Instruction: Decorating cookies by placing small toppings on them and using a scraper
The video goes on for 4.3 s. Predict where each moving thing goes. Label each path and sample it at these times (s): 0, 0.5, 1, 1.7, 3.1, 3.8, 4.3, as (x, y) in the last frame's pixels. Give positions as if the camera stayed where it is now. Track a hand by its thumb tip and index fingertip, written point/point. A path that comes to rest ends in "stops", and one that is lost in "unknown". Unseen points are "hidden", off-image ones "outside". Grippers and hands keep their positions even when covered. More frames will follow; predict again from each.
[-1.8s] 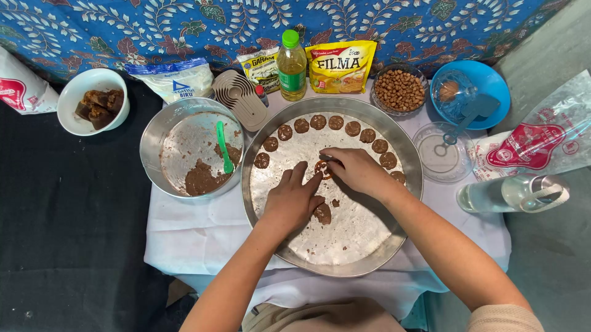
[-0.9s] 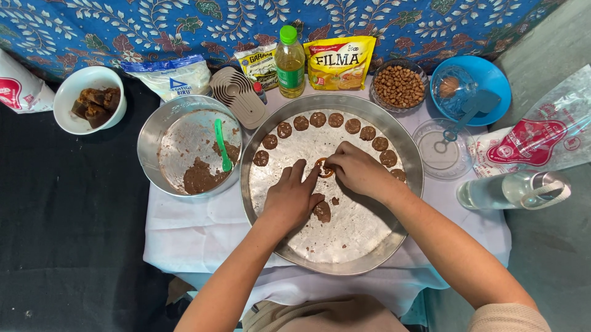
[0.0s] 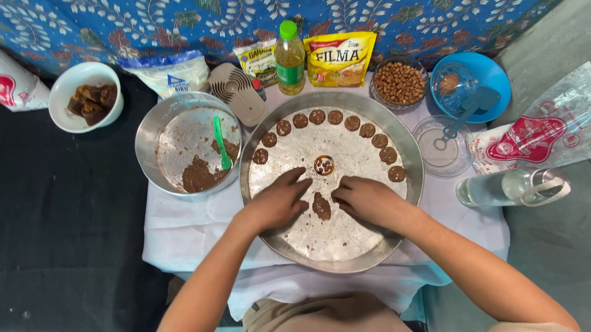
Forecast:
small piece of brown cookie dough: (335, 200) hidden hidden (338, 187) (324, 165) (326, 163) (321, 166)
left hand: (307, 204)/(312, 182) (312, 204)/(316, 190) (319, 216)/(321, 197) (317, 208)/(320, 192) (332, 207)/(321, 178) (331, 209)/(319, 180) (328, 209)/(317, 179)
right hand: (340, 206)/(336, 198) (337, 210)/(336, 200) (338, 209)/(337, 205) (342, 186)/(336, 183) (340, 174)/(327, 165) (341, 166)/(328, 159) (324, 167)/(320, 162)

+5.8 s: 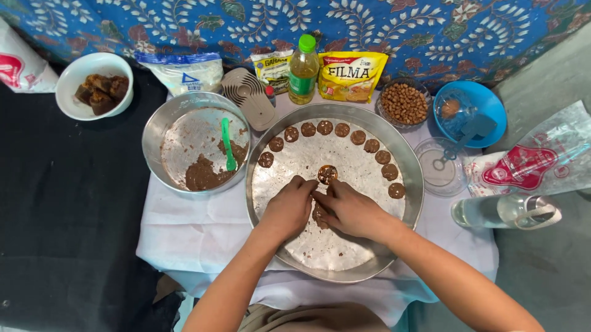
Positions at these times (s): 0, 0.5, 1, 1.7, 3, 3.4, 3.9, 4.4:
left hand: (309, 196)/(316, 186) (312, 202)/(317, 193) (313, 205)/(316, 194) (319, 196)/(324, 181) (324, 211)/(329, 177) stops
right hand: (322, 219)/(318, 198) (323, 216)/(321, 199) (328, 213)/(323, 206) (342, 172)/(337, 165) (341, 184)/(337, 181) (342, 184)/(339, 179) (334, 179)/(334, 175) (342, 187)/(334, 180)

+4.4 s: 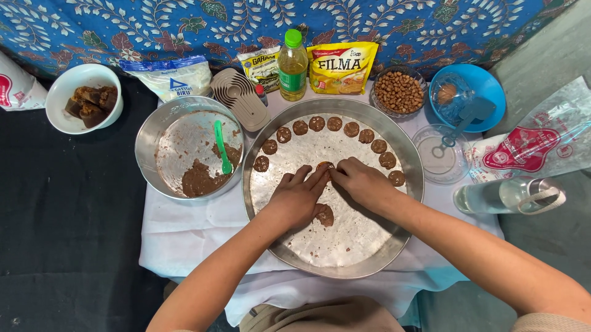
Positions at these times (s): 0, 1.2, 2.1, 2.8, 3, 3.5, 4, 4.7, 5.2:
right hand: (341, 182)/(332, 176) (351, 180)/(338, 167) (332, 166)/(329, 162) (341, 171)/(332, 164) (342, 173)/(332, 164) (344, 181)/(330, 170) (351, 188)/(333, 174) (353, 177)/(331, 163) (352, 184)/(338, 165)

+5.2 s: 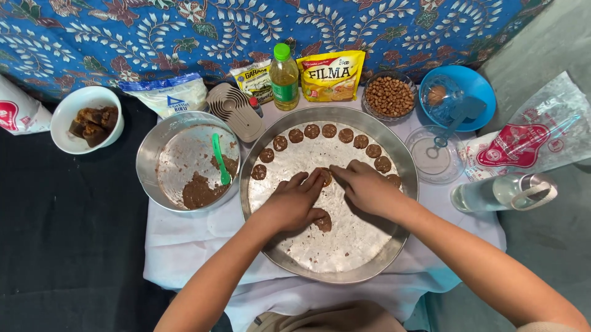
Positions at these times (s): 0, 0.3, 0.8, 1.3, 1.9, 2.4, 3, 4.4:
left hand: (324, 214)/(323, 178) (310, 187)/(316, 166) (307, 217)/(311, 197) (305, 217)/(309, 200) (306, 218)/(309, 202) (315, 207)/(321, 186) (311, 212)/(319, 186) (320, 211)/(324, 184)
right hand: (348, 189)/(333, 171) (321, 217)/(323, 210) (319, 224)/(321, 215) (322, 221)/(323, 216) (327, 221)/(326, 217) (332, 185)/(324, 179) (328, 185)/(320, 179) (333, 214)/(331, 209)

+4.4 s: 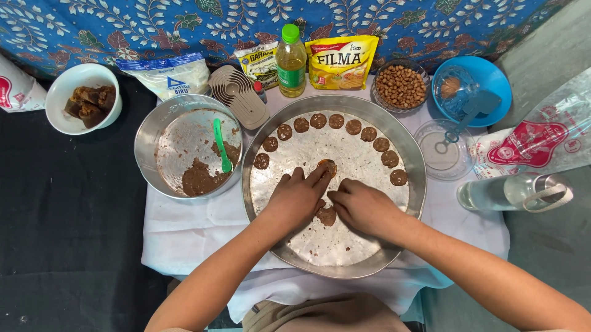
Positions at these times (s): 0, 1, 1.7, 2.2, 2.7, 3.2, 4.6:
left hand: (322, 202)/(328, 175) (320, 189)/(326, 168) (312, 192)/(316, 177) (318, 199)/(315, 170) (319, 194)/(316, 167) (317, 192)/(319, 165) (315, 196)/(319, 169)
right hand: (336, 206)/(333, 201) (340, 211)/(338, 209) (326, 172)/(319, 167) (339, 176)/(324, 168) (337, 182)/(324, 174) (335, 183)/(329, 178) (353, 192)/(334, 177)

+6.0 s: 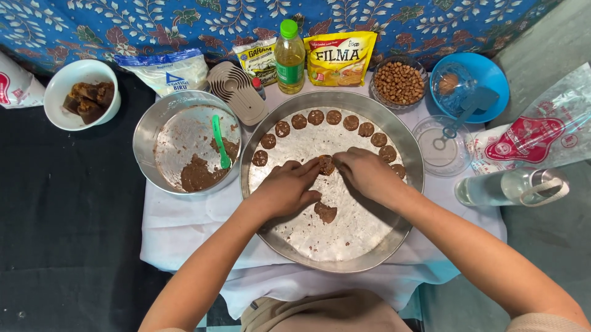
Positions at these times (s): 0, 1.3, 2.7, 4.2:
left hand: (320, 195)/(321, 166) (312, 192)/(318, 169) (322, 189)/(325, 163) (315, 195)/(314, 179)
right hand: (343, 169)/(334, 160) (330, 175)/(326, 172) (330, 217)/(334, 210) (324, 173)/(318, 164)

